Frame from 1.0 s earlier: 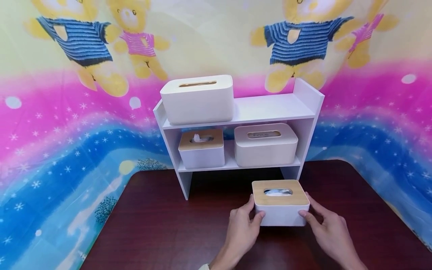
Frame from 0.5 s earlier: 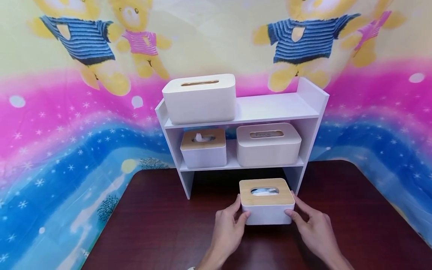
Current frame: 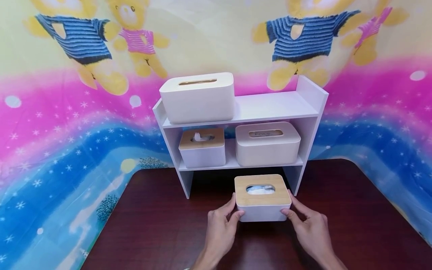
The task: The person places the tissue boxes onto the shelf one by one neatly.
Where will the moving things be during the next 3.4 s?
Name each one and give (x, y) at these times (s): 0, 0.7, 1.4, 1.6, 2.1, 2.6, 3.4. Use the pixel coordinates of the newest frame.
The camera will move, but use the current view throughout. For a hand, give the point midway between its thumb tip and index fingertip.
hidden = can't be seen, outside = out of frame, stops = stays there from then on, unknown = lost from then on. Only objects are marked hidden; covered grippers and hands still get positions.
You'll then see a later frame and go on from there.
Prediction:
white tissue box with wooden lid: (263, 198) (263, 189) (271, 169) (275, 160) (280, 140) (287, 115) (283, 91)
left hand: (242, 201) (241, 192) (246, 171) (249, 162) (250, 140) (254, 117) (257, 91)
right hand: (288, 199) (290, 191) (302, 170) (308, 161) (317, 137) (327, 109) (314, 79)

